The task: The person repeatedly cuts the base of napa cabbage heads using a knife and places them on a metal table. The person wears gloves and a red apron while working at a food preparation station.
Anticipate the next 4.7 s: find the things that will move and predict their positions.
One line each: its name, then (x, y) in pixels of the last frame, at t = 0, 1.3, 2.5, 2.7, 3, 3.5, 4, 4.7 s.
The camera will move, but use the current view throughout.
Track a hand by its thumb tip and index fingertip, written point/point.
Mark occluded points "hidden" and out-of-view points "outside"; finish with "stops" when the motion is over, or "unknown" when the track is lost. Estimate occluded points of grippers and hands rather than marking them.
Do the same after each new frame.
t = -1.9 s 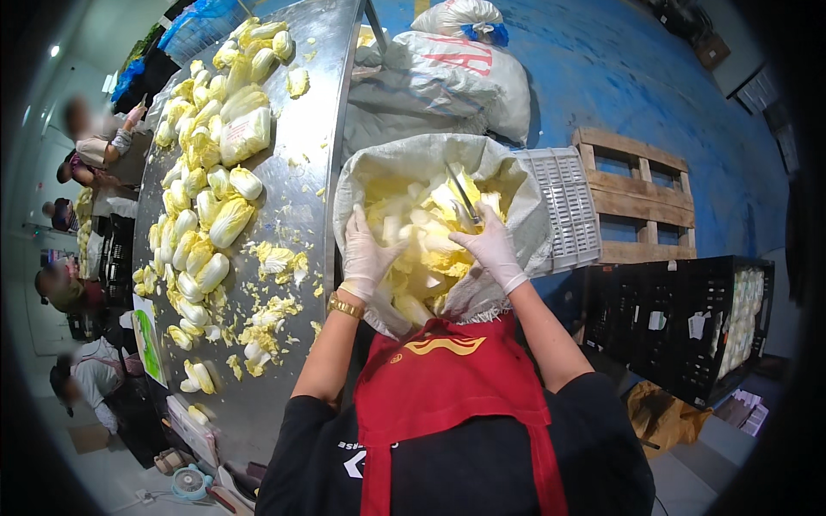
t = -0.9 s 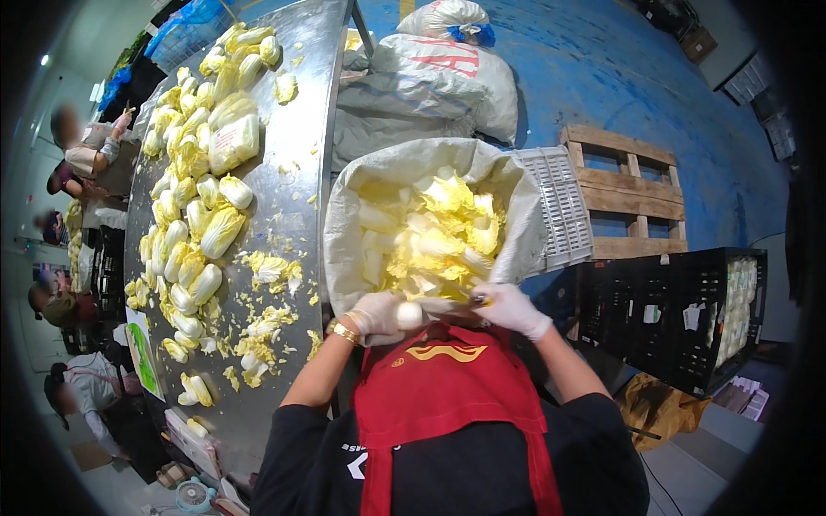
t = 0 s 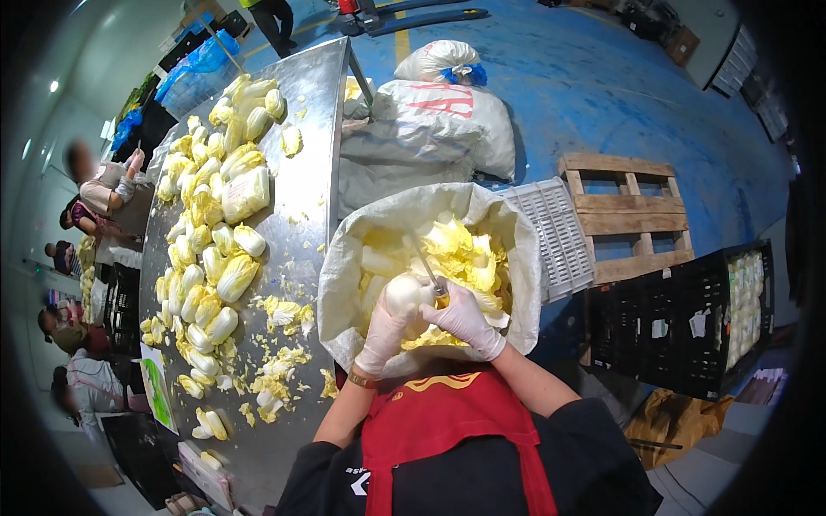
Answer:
knife with yellow handle: (430, 271) (445, 272) (442, 270) (439, 268) (454, 270) (421, 286) (408, 292) (401, 303)
small napa cabbage: (405, 299) (425, 297) (411, 317) (403, 311) (396, 312) (408, 314) (403, 323) (395, 331)
left hand: (418, 305)/(415, 278) (429, 296)/(425, 278) (382, 300)/(415, 292) (378, 291)/(407, 284) (372, 297)/(401, 285) (393, 302)/(406, 294) (406, 313)/(404, 302) (394, 327)/(404, 314)
right hand: (420, 306)/(425, 282) (432, 307)/(436, 291) (434, 312)/(441, 294) (429, 310)/(440, 291) (442, 291)/(450, 266) (420, 316)/(424, 306) (414, 332)/(418, 312) (410, 341)/(408, 318)

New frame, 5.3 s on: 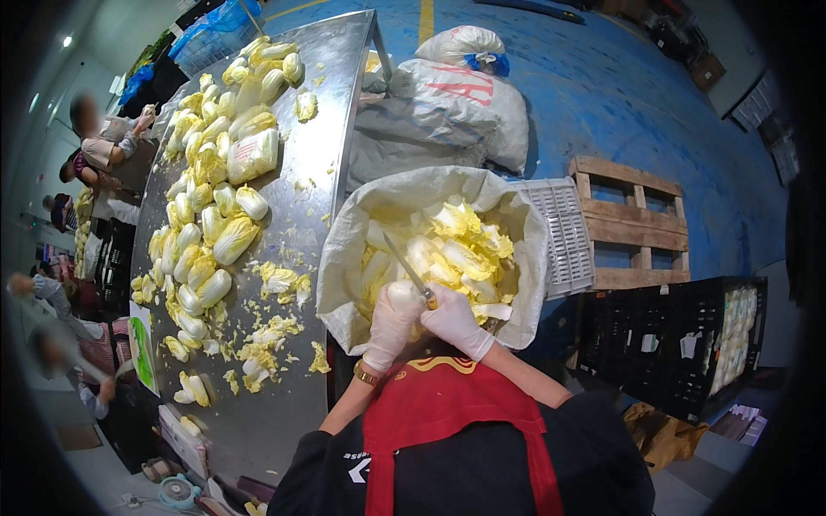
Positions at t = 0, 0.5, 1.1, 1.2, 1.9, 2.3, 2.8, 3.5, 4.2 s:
knife with yellow handle: (412, 272) (429, 262) (409, 263) (416, 272) (450, 244) (418, 283) (414, 273) (444, 255) (407, 269)
left hand: (425, 299)/(406, 284) (380, 286)/(395, 276) (389, 285)/(406, 273) (390, 287)/(409, 276) (358, 289)/(401, 279) (380, 290)/(407, 278) (411, 299)/(413, 290) (366, 272)/(388, 269) (397, 285)/(408, 276)
right hand: (418, 304)/(422, 292) (422, 289)/(425, 285) (415, 290)/(417, 273) (414, 292)/(415, 276) (454, 268)/(460, 253) (413, 310)/(418, 292) (421, 313)/(423, 294) (443, 291)/(455, 276) (417, 305)/(426, 292)

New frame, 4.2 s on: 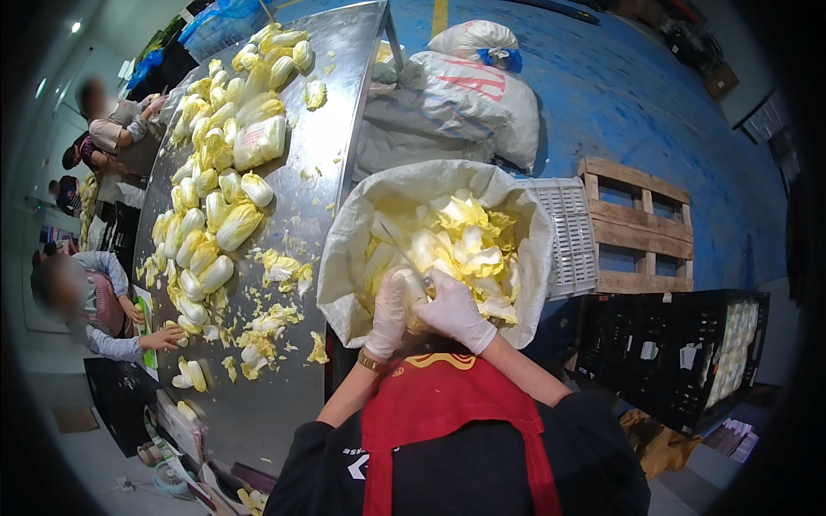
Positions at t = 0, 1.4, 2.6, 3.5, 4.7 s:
knife with yellow handle: (410, 263) (436, 251) (431, 264) (443, 275) (427, 296)
small napa cabbage: (407, 295) (395, 267) (230, 331) (192, 351) (192, 351)
pale napa cabbage: (217, 273) (217, 273) (217, 273) (223, 260) (408, 287)
left hand: (399, 279)/(411, 270) (381, 256)/(395, 248) (207, 329)/(214, 331) (233, 260)/(222, 245) (424, 302)/(409, 266)
right hand: (418, 300)/(428, 287) (424, 290)/(431, 270) (434, 293)/(437, 286) (440, 304)/(443, 296) (461, 318)/(458, 306)

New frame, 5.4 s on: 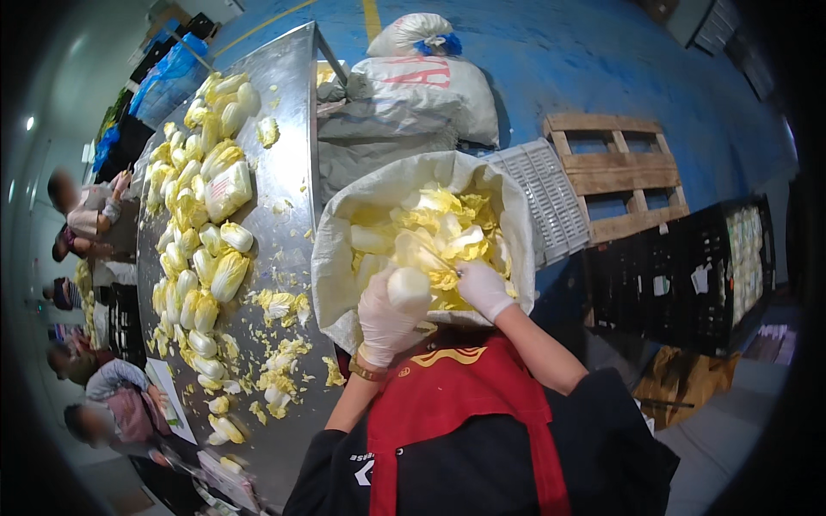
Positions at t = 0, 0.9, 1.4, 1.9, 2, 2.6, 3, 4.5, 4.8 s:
knife with yellow handle: (439, 259) (453, 233) (438, 232) (429, 230) (436, 227) (433, 236) (464, 232) (421, 247) (424, 263)
pale napa cabbage: (405, 295) (426, 280) (408, 276) (399, 271) (402, 271) (401, 277) (367, 254) (410, 281) (411, 289)
left hand: (427, 297)/(400, 269) (391, 247)/(370, 235) (388, 253)/(411, 243) (377, 257)/(384, 246) (379, 257)/(386, 246) (371, 256)/(388, 247) (378, 247)/(361, 233) (409, 271)/(416, 257) (426, 275)/(418, 267)
right hand: (462, 277)/(459, 274) (440, 275)/(434, 270) (424, 272)/(430, 257) (413, 270)/(421, 250) (419, 266)/(424, 253) (430, 272)/(436, 242) (438, 261)/(448, 236) (429, 286)/(426, 264) (428, 296)/(424, 271)

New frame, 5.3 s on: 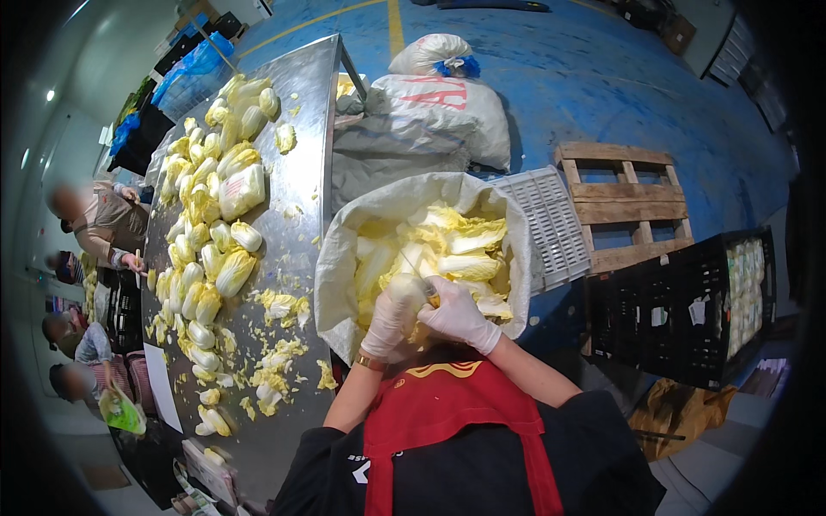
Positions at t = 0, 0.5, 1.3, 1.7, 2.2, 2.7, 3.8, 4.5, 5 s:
knife with yellow handle: (421, 279) (474, 244) (446, 261) (417, 282) (417, 278) (415, 270) (398, 280) (411, 376) (465, 273)
pale napa cabbage: (404, 303) (359, 284) (379, 293) (407, 306) (402, 309) (405, 316) (401, 323) (366, 301) (325, 306)
left hand: (399, 292)/(415, 284) (324, 266)/(368, 247) (350, 280)/(380, 268) (379, 284)/(412, 275) (381, 304)/(408, 282) (386, 306)/(414, 286) (398, 297)/(413, 288) (332, 280)/(364, 266) (290, 289)/(318, 269)
right hand: (421, 307)/(423, 287) (461, 266)/(471, 243) (434, 287)/(440, 276) (415, 302)/(426, 279) (409, 318)/(413, 287) (412, 321)/(418, 297) (408, 314)/(416, 288) (415, 356)/(413, 344) (449, 293)/(457, 278)

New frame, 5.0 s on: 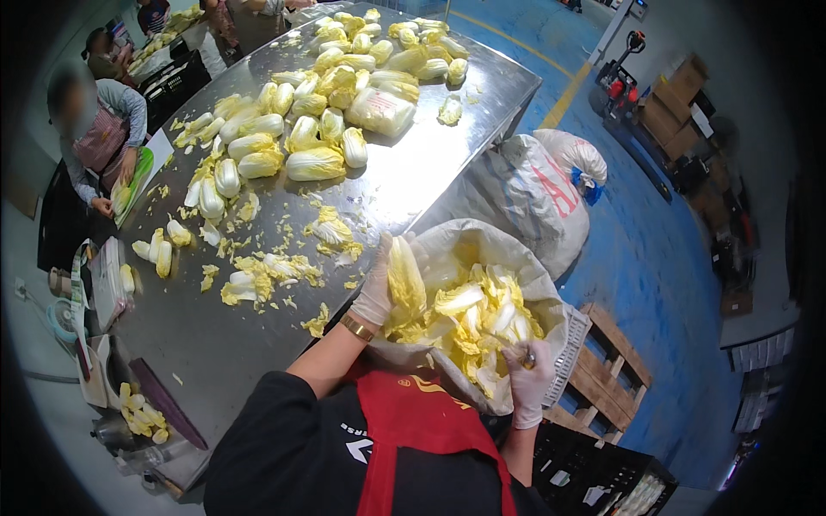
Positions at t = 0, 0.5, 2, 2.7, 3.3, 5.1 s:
knife with yellow handle: (527, 350) (452, 285) (511, 325) (477, 335) (490, 337) (500, 312)
pale napa cabbage: (404, 280) (419, 303) (177, 235) stops
large yellow napa cabbage: (315, 164) (315, 164) (315, 164) (325, 161) (416, 262) (486, 323)
left hand: (384, 238)/(413, 241) (413, 283)/(440, 271) (178, 238)/(186, 236) (320, 158)/(301, 175) (395, 266)/(415, 242) (467, 323)/(467, 297)
right hand: (502, 352)/(518, 348) (430, 316)/(433, 305) (501, 328)/(510, 321) (467, 345)/(476, 339) (480, 350)/(486, 341) (476, 326)/(481, 314)

